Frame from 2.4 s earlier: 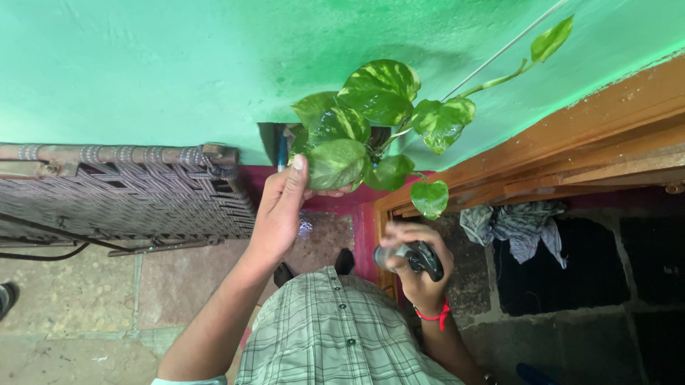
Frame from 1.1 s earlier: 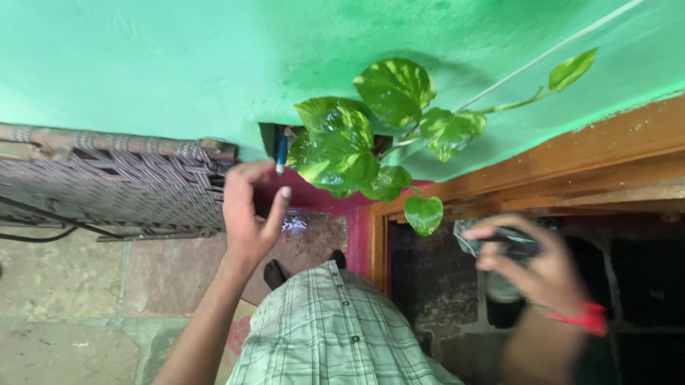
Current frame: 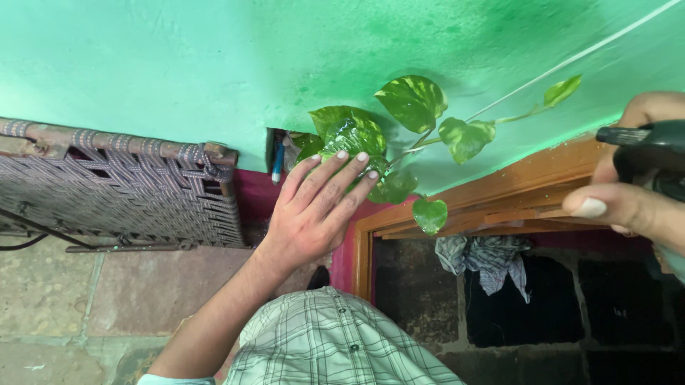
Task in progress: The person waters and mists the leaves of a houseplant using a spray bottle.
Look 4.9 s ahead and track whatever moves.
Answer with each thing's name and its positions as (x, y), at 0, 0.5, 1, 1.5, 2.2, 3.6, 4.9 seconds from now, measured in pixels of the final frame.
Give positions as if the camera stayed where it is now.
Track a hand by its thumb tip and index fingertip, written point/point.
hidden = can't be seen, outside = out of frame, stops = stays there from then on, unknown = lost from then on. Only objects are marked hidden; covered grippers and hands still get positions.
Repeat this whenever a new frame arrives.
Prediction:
clear spray bottle with black trigger head: (658, 176) (587, 233) (467, 268) (479, 268) (455, 237) (365, 238) (372, 250)
left hand: (347, 195)/(373, 175) (349, 196)/(377, 171) (329, 203)/(350, 171) (353, 188)/(369, 164) (308, 183)/(305, 148) (334, 226)/(344, 204) (337, 219)/(344, 207)
right hand: (564, 201)/(604, 174) (558, 237)/(561, 196) (458, 255)/(460, 245) (487, 273)/(486, 237) (455, 233)/(455, 204) (332, 229)/(366, 212) (350, 234)/(370, 224)

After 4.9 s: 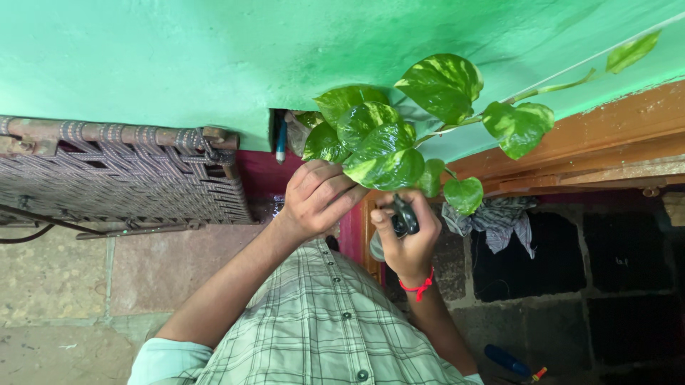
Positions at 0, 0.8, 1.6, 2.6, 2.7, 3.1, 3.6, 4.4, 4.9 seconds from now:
clear spray bottle with black trigger head: (395, 225) (386, 218) (382, 211) (385, 217) (387, 225) (385, 252) (328, 246) (202, 284) (207, 343)
left hand: (357, 196)/(366, 183) (356, 198)/(367, 184) (358, 194)/(369, 183) (354, 189)/(358, 177) (351, 178)/(344, 163) (329, 236)/(337, 219) (331, 277)/(337, 240) (207, 311)/(194, 276) (233, 359)/(208, 333)
right hand: (371, 210)/(391, 198) (367, 229)/(383, 198) (381, 228)/(393, 167) (397, 235)/(384, 185) (401, 247)/(386, 190) (401, 278)/(386, 224) (326, 276)/(329, 207) (202, 304)/(177, 261) (205, 360)/(158, 342)

